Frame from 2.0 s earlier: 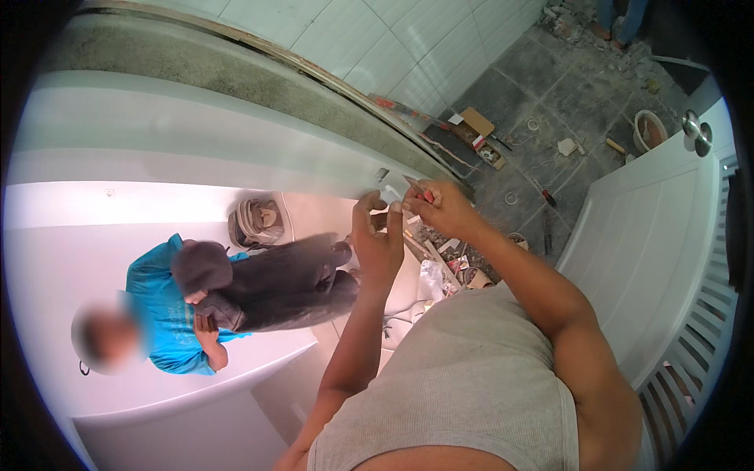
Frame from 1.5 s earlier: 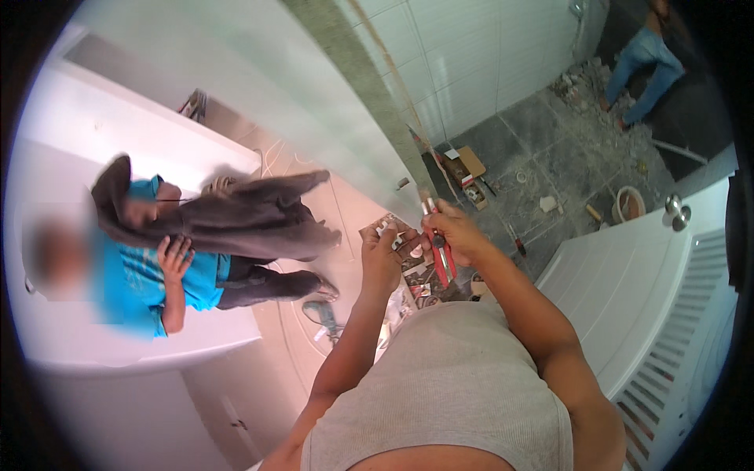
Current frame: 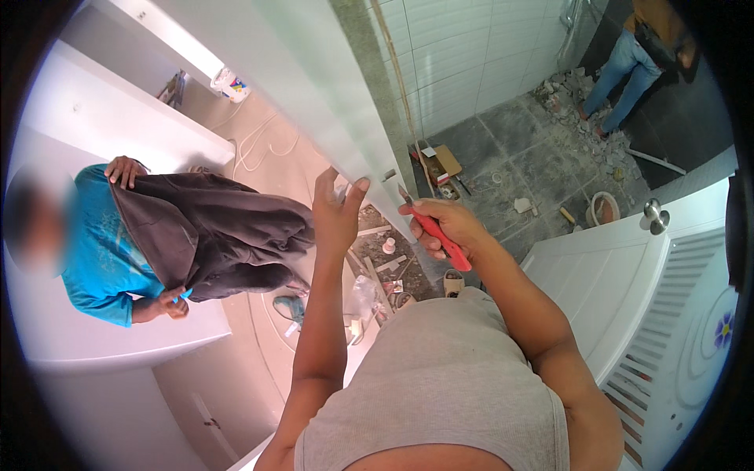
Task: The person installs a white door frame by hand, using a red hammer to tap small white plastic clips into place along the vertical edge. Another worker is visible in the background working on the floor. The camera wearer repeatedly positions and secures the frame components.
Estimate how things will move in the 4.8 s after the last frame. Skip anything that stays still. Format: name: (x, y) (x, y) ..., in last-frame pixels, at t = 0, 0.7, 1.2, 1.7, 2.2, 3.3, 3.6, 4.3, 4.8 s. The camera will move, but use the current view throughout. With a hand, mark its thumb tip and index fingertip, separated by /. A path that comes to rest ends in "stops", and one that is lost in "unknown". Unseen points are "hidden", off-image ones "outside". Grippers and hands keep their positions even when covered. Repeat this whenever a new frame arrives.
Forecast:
left hand: (364, 182)/(344, 166) (427, 224)/(391, 209) (427, 220)/(403, 204) (422, 222)/(403, 203) (422, 221)/(403, 202) (424, 223)/(403, 203) (425, 224)/(404, 206) (426, 228)/(402, 206) (429, 222)/(406, 206)
right hand: (418, 203)/(404, 212) (402, 194)/(390, 203) (401, 194)/(398, 210) (400, 194)/(393, 204) (399, 191)/(393, 203) (401, 191)/(392, 202) stops

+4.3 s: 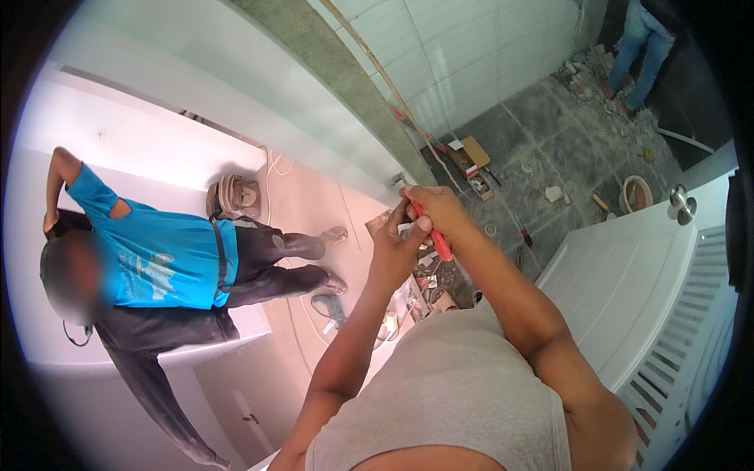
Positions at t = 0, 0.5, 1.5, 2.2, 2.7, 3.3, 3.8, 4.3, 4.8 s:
red utility knife: (431, 230) (433, 224) (432, 226) (471, 235) hidden hidden (480, 273) (452, 245) (423, 224)
small white plastic clip: hidden hidden hidden hidden hidden hidden (371, 177) (357, 194) (396, 232)
left hand: (429, 220)/(411, 201) (430, 215)/(414, 201) (431, 224)/(401, 201) (381, 164)/(342, 153) (415, 152)/(372, 130) (399, 155)/(358, 127) (399, 171)/(358, 156) (383, 185)/(357, 170) (407, 218)/(408, 207)
right hand: (407, 187)/(401, 199) (410, 185)/(402, 198) (415, 187)/(391, 198) (452, 204)/(446, 212) (502, 174)/(497, 183) (489, 185)/(487, 200) (472, 239)/(473, 245) (444, 213)/(446, 211) (404, 198)/(407, 191)

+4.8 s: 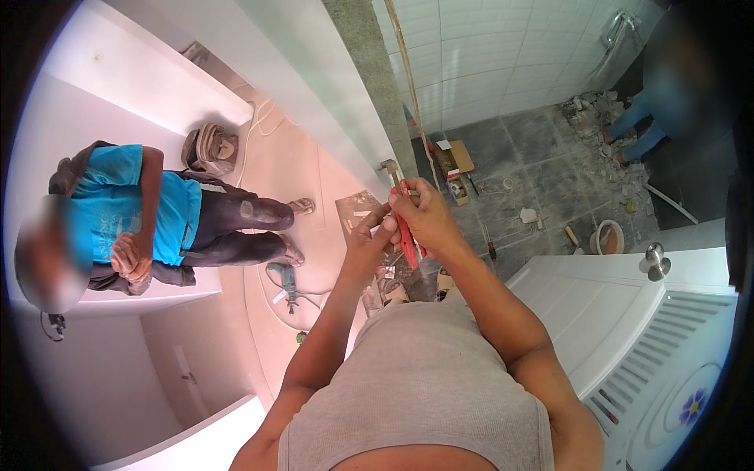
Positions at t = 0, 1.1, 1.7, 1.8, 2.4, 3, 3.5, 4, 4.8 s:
red utility knife: (405, 230) (414, 188) (415, 178) (416, 183) (410, 161) (417, 159) (409, 205) (414, 201) (453, 205)
small white plastic clip: (376, 231) (383, 204) hidden hidden hidden (381, 178) (386, 221) (384, 218) (387, 205)
left hand: (391, 221)/(393, 208) (404, 189)/(399, 179) (404, 180)/(401, 171) (404, 181)/(401, 173) (400, 158)/(399, 157) (405, 167)/(403, 157) (405, 216)/(402, 199) (408, 214)/(402, 196) (410, 199)/(395, 175)
right hand: (393, 200)/(396, 193) (406, 153)/(379, 167) (403, 146)/(379, 160) (404, 146)/(379, 160) (395, 126)/(374, 143) (406, 129)/(382, 144) (394, 173)/(386, 185) (401, 166)/(389, 181) (438, 169)/(430, 181)

